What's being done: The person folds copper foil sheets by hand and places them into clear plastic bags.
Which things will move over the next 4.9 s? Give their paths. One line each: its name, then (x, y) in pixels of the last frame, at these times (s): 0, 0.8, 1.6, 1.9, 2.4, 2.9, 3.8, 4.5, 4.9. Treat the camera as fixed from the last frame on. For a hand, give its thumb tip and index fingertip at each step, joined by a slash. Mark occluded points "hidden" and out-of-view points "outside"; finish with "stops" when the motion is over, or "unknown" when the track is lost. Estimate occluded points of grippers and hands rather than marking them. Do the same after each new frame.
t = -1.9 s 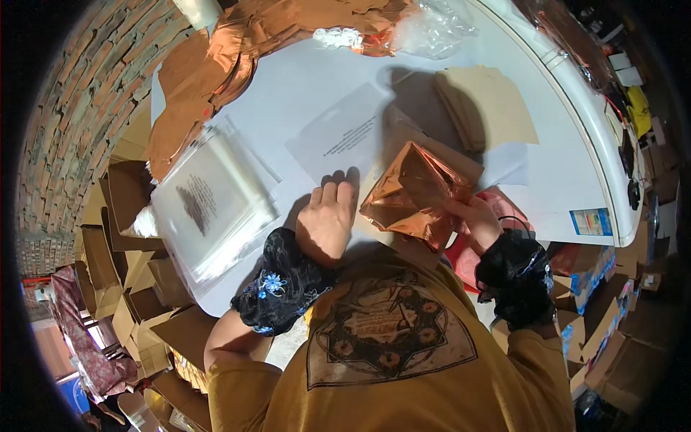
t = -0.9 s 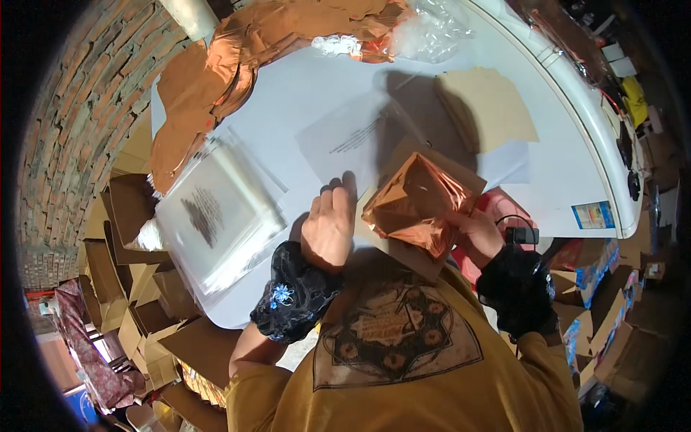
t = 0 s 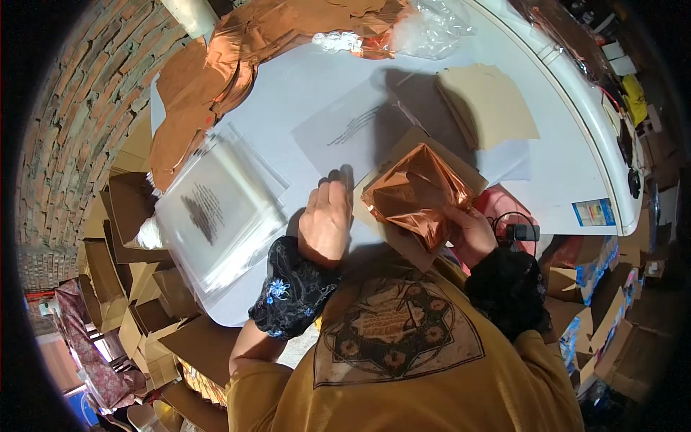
folded copper foil with tan backing card: (419, 197) (425, 204) (429, 207) (425, 202) (422, 187) (403, 168) (386, 161) (385, 162) (388, 167)
clear plastic bag with printed warning: (351, 136) (359, 140) (377, 143) (380, 150) (367, 152) (346, 136) (339, 139) (345, 133) (353, 139)
left hand: (344, 196)/(338, 194) (349, 190)/(348, 183) (358, 207)/(359, 200) (365, 201)/(361, 191) (369, 198)/(364, 189) (348, 187)/(345, 173) (353, 128)/(339, 98) (369, 122)/(367, 95) (379, 123)/(377, 101)
right hand: (449, 206)/(441, 202) (455, 214)/(448, 209) (454, 227)/(451, 217) (452, 218)/(448, 208) (449, 201)/(442, 195) (429, 177)/(421, 178) (408, 165)/(402, 159) stops

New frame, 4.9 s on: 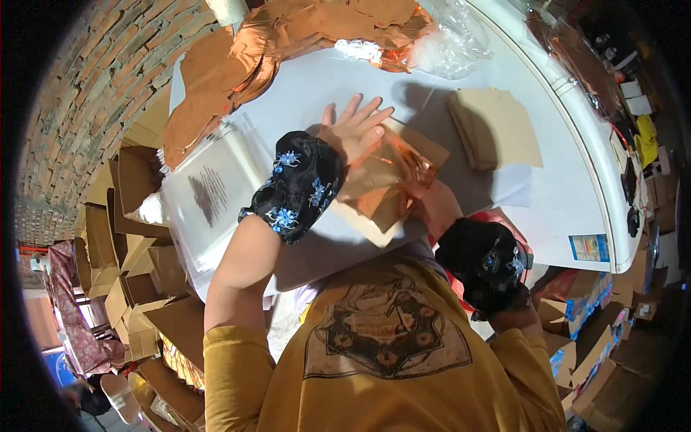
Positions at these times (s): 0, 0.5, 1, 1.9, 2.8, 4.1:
folded copper foil with tan backing card: (389, 177) (378, 187) (390, 171) (381, 158) (379, 149) (359, 164)
clear plastic bag with printed warning: (358, 146) (361, 171) (370, 149) (360, 133) (364, 128) (355, 142)
left hand: (385, 134)/(387, 112) (392, 130)/(388, 129) (381, 105)/(386, 93) (347, 187)/(340, 174) (355, 162)/(343, 153) (322, 174)/(314, 163)
right hand: (405, 181)/(400, 174) (406, 189)/(402, 184) (409, 181)/(401, 175) (409, 171)/(408, 162) (402, 168)/(401, 159) (429, 172)/(405, 180)

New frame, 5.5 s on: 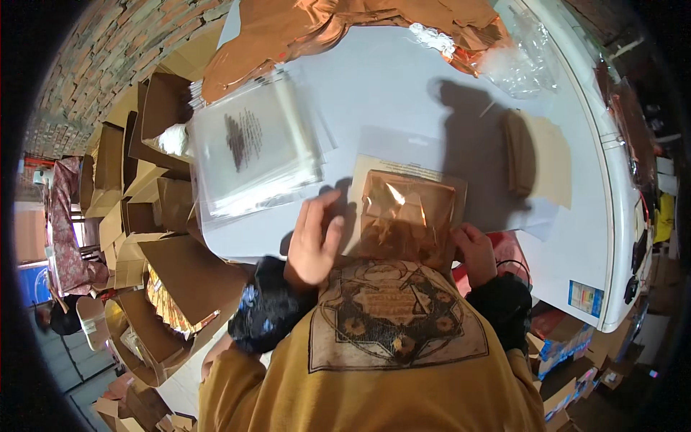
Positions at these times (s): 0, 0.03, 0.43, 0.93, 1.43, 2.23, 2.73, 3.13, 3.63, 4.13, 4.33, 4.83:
folded copper foil with tan backing card: (407, 216) (406, 218) (399, 222) (407, 161) (405, 158) (404, 159) (407, 159) (408, 160) (408, 159) (408, 159) (408, 159) (409, 178)
clear plastic bag with printed warning: (408, 194) (407, 196) (400, 205) (408, 155) (404, 151) (404, 154) (407, 154) (408, 154) (408, 154) (408, 154) (408, 154) (409, 173)
left hand: (340, 227)/(338, 205) (341, 220)/(340, 196) (339, 242)/(346, 219) (370, 202)/(364, 162) (370, 194)/(370, 165) (373, 203)/(365, 161) (378, 204)/(366, 160) (377, 205)/(370, 161) (376, 195)/(360, 154) (381, 183)/(362, 139) (381, 212)/(361, 154) (369, 216)/(354, 167)
right hand: (454, 229)/(445, 234) (454, 229)/(445, 235) (445, 243)/(440, 246) (454, 181)/(455, 181) (445, 196)/(460, 166) (432, 209)/(425, 184) (401, 231)/(397, 195) (407, 227)/(404, 195) (435, 210)/(440, 177) (451, 197)/(465, 165) (450, 215)/(464, 170) (454, 222)/(464, 188)

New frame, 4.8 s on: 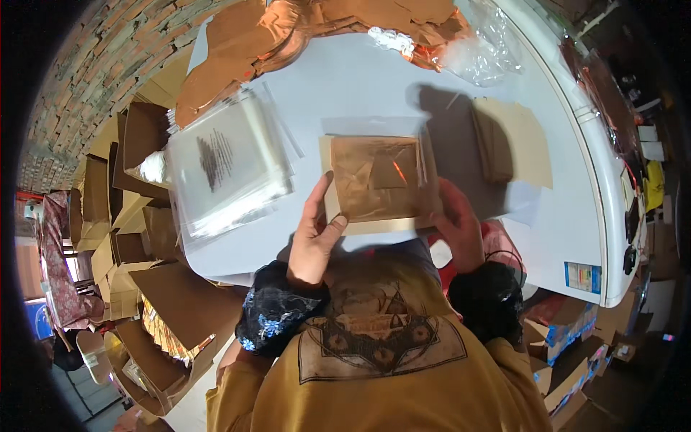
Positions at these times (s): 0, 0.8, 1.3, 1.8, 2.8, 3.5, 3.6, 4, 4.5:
folded copper foil with tan backing card: (377, 179) (374, 204) (371, 202) (374, 200) (374, 204) (377, 207) (379, 208) (382, 212) (388, 217)
clear plastic bag with printed warning: (377, 174) (374, 199) (372, 197) (374, 195) (373, 201) (375, 205) (377, 205) (380, 209) (386, 214)
left hand: (342, 222)/(321, 176) (325, 242)/(328, 226) (322, 234)/(321, 232) (326, 236)/(326, 240) (330, 247)/(327, 255) (343, 253)/(344, 266) (349, 258)/(350, 270) (319, 174)/(311, 170) (360, 162)/(356, 171)
right hand: (432, 218)/(438, 183) (430, 246)/(424, 227) (425, 245)/(420, 234) (423, 244)/(420, 241) (422, 242)/(420, 244) (414, 248)/(409, 236) (412, 246)/(407, 234) (417, 244)/(418, 231) (427, 243)/(425, 225)

